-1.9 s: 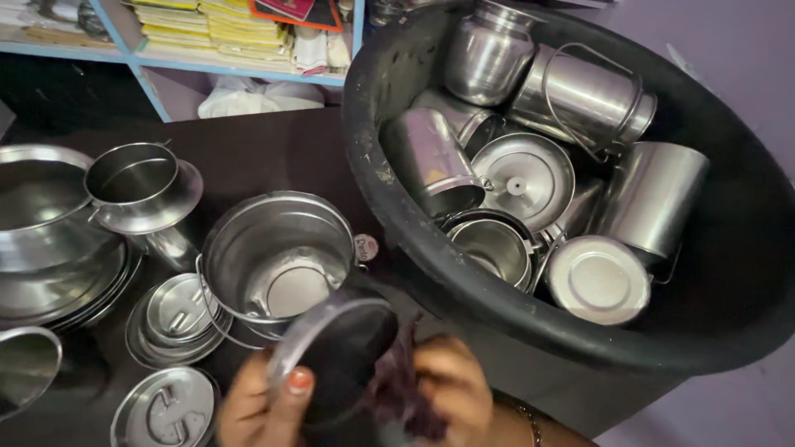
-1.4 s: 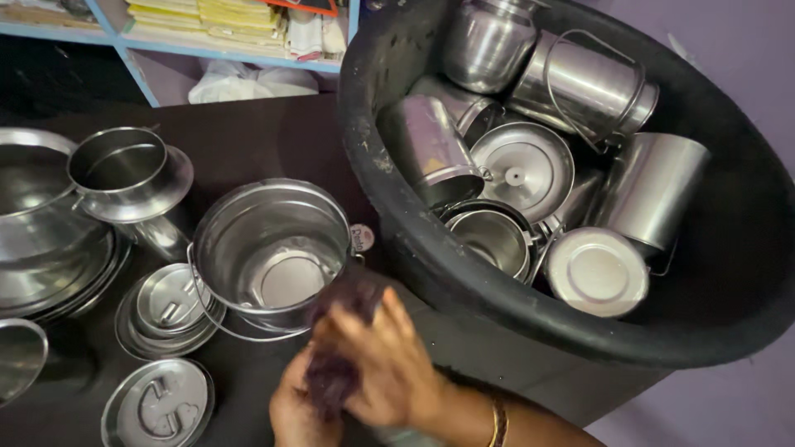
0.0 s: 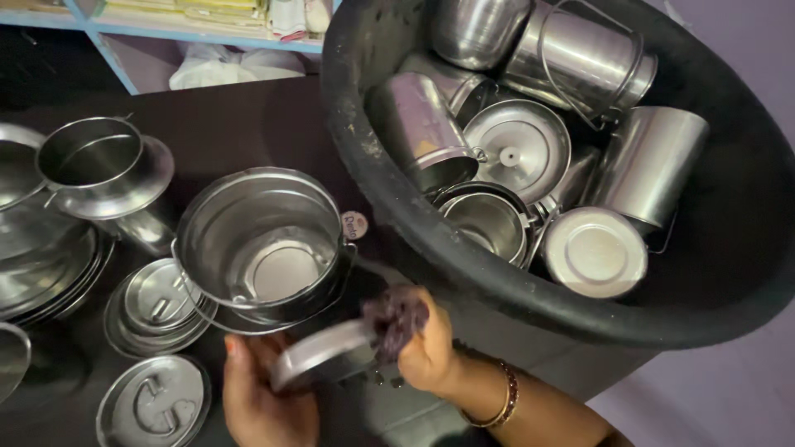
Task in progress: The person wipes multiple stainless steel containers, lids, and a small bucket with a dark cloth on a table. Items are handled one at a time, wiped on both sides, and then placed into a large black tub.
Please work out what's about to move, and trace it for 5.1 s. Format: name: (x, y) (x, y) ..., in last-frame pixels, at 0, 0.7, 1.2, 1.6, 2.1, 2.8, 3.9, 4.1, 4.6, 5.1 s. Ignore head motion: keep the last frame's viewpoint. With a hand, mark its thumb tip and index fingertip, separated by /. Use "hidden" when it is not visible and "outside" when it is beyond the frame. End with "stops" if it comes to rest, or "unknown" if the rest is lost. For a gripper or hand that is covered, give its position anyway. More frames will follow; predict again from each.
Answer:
dark maroon cloth: (395, 320) (354, 408) (371, 296) (328, 337) (343, 319) (308, 330) (334, 311) (344, 343) (354, 323) (351, 297)
flat round steel lid: (325, 355) (328, 347) (333, 327) (339, 347) (321, 341) (317, 347) (301, 338) (301, 333) (324, 328) (315, 325)
left hand: (233, 347)/(265, 334) (267, 312)/(313, 300) (271, 286)/(335, 258) (293, 306)/(351, 272) (278, 344)/(312, 263) (254, 318)/(316, 264) (224, 317)/(296, 259) (227, 310)/(289, 264) (249, 315)/(293, 298) (259, 309)/(282, 307)
right hand: (402, 328)/(384, 296) (344, 422)/(356, 378) (369, 318)/(387, 295) (335, 368)/(302, 359) (349, 338)/(350, 319) (340, 344)/(327, 314) (367, 315)/(351, 310) (370, 321)/(347, 296) (368, 342)/(365, 305) (364, 319)/(382, 273)

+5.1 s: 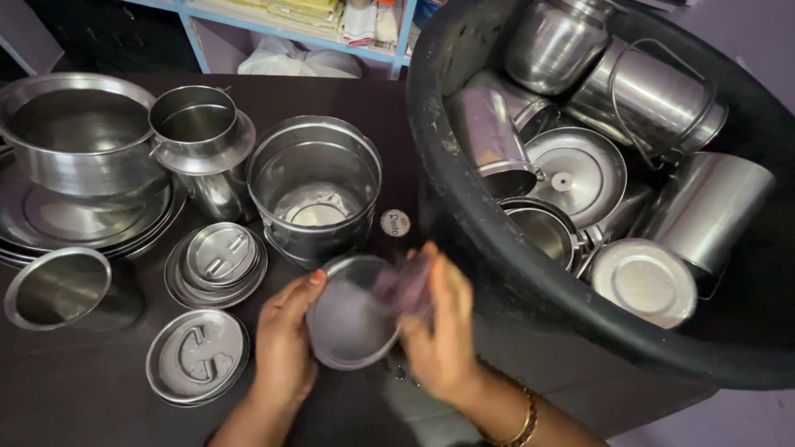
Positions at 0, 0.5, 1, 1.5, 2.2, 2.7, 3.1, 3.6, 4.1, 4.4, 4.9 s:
dark maroon cloth: (405, 286) (401, 304) (396, 289) (378, 373) hidden hidden hidden hidden outside (701, 183) (645, 202)
flat round steel lid: (354, 312) (363, 313) (208, 298) (269, 328) (313, 337) (288, 344) hidden hidden hidden hidden hidden
stack of steel lids with folding handle on top: (196, 356) (196, 356) (196, 356) (196, 356) (191, 345) (223, 349) (299, 335) hidden hidden hidden hidden
left hand: (313, 285)/(333, 287) (342, 306)/(349, 317) (214, 301)/(198, 292) (284, 389)/(286, 372) (250, 375)/(177, 300) (266, 387)/(205, 308) (317, 349)/(293, 283) (407, 259)/(398, 211) (622, 212)/(671, 143) (587, 266)/(618, 156) (577, 199)/(598, 102)
right hand: (414, 308)/(438, 268) (406, 308)/(402, 262) (414, 303)/(409, 258) (363, 366)/(376, 336) (365, 389)/(346, 371) (345, 382)/(325, 362) (406, 357)/(407, 336) (607, 399)/(615, 381) outside (663, 144)/(693, 135) (635, 165)/(636, 167)

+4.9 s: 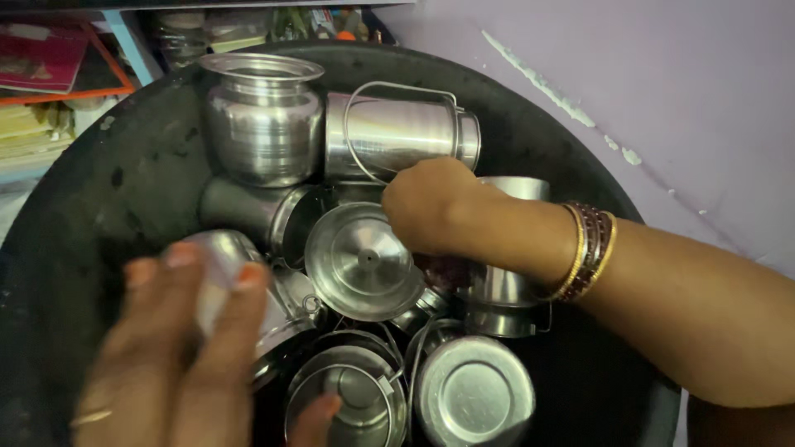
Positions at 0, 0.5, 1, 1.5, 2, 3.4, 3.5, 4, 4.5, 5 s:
dark maroon cloth: (445, 271) (466, 278) (509, 292) (639, 335) hidden outside outside outside outside outside
domed steel lid with center knob: (368, 260) (274, 223) (276, 249) outside outside outside outside outside outside outside
left hand: (319, 390)/(256, 282) (319, 342)/(110, 243) (215, 384)/(16, 257) outside outside outside outside outside outside outside
right hand: (416, 236)/(421, 233) (344, 153)/(354, 163) (378, 189)/(373, 142) (628, 226)/(675, 43) outside outside outside outside outside outside

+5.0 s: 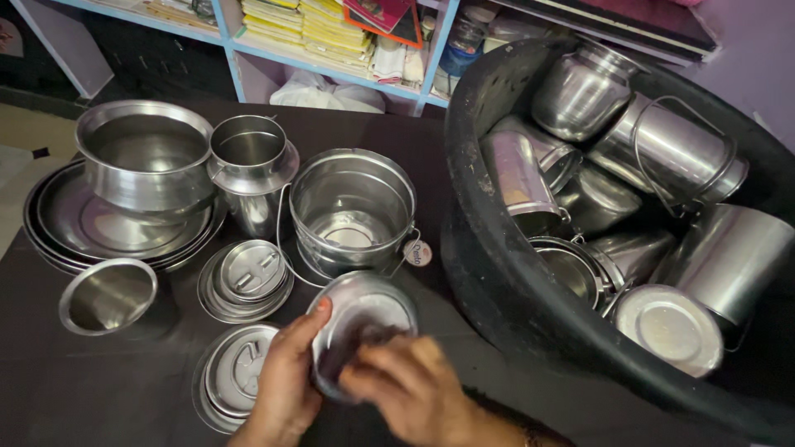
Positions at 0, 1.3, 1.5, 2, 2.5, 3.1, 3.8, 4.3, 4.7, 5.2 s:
dark maroon cloth: (366, 350) (402, 385) (380, 406) (378, 355) (374, 366) (258, 399) (357, 355) (341, 367) (343, 353) (462, 361)
stack of steel lids with folding handle on top: (245, 371) (245, 371) (245, 371) (245, 371) (246, 362) (96, 423) (229, 369) (246, 366) (239, 359) (239, 359)
domed steel lid with center knob: (364, 333) (343, 345) (329, 334) (327, 334) (328, 359) (197, 396) (199, 390) stops
left hand: (323, 301)/(354, 309) (240, 406)/(278, 349) (222, 340)/(275, 308) (220, 354)/(193, 327) (291, 408)/(227, 312) (173, 432)/(7, 404) (263, 414)/(191, 327) (277, 409)/(202, 330) (268, 404)/(183, 348) (401, 379)/(352, 324)
right hand: (370, 391)/(349, 376) (433, 346)/(401, 319) (381, 378)/(388, 333) (412, 374)/(384, 366) (413, 392)/(386, 384) (300, 419)/(268, 412) (359, 341)/(349, 321) (342, 362)/(327, 350) (359, 341)/(342, 313) (494, 409)/(492, 386)

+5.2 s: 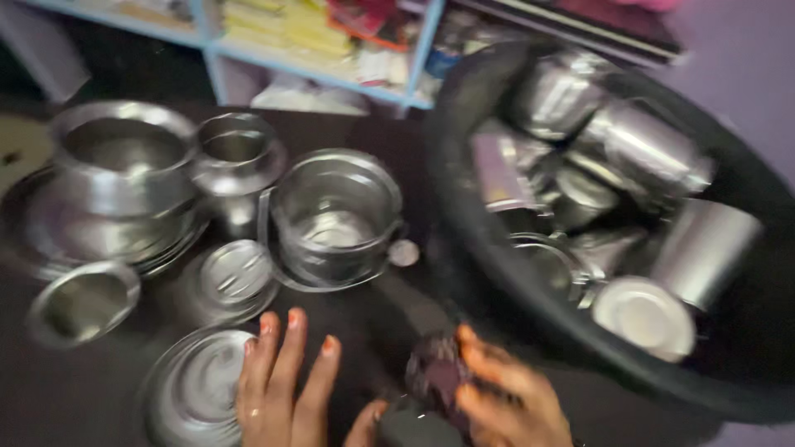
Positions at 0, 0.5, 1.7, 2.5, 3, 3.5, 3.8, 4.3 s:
dark maroon cloth: (437, 372) outside hidden hidden hidden hidden hidden hidden
small steel can with wire handle: hidden hidden (530, 158) (572, 97) (617, 67) (588, 83) (501, 136) (382, 378)
left hand: (378, 394)/(328, 342) (625, 247)/(658, 200) (549, 161)/(560, 120) (537, 177)/(559, 83) (545, 173)/(604, 60) (520, 190)/(514, 94) (446, 307)/(423, 256) (365, 421)/(372, 356)
right hand: (469, 418)/(466, 396) outside (541, 186)/(522, 131) (613, 132)/(615, 57) (684, 92)/(691, 31) (656, 135)/outside (601, 220)/(642, 58) (429, 362)/(412, 305)

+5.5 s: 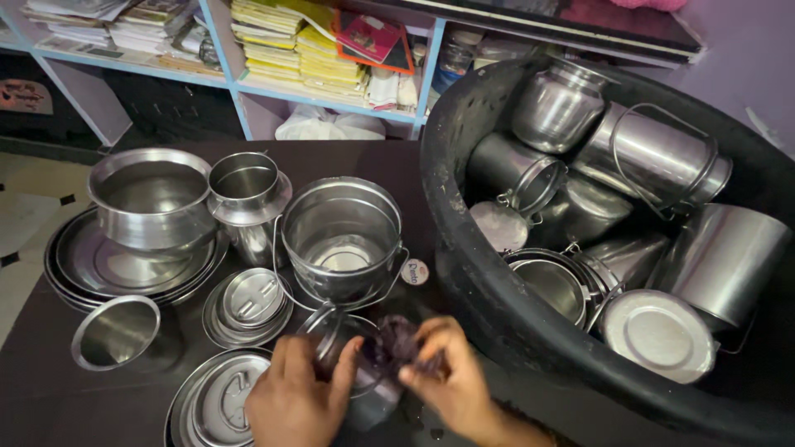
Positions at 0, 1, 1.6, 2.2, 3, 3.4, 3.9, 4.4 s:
dark maroon cloth: (395, 348) (352, 442) (384, 374) (381, 396) (381, 369) (371, 399) (401, 373) (402, 370)
small steel can with wire handle: (352, 366) (373, 359) (343, 368) (314, 353) (352, 354) (350, 365) (352, 378) (352, 358)
left hand: (356, 342)/(316, 352) (324, 363)/(340, 362) (330, 401)/(328, 394) (267, 370)/(284, 370) (323, 381)/(329, 380) (345, 404)/(335, 386) outside/(354, 401) (330, 356)/(328, 323)
right hand: (404, 373)/(423, 356) (351, 418)/(333, 395) (360, 421)/(372, 330) (371, 422)/(371, 359) (373, 395)/(380, 354) (350, 440)/(366, 354) (395, 443)/(379, 319) (375, 417)/(397, 368)

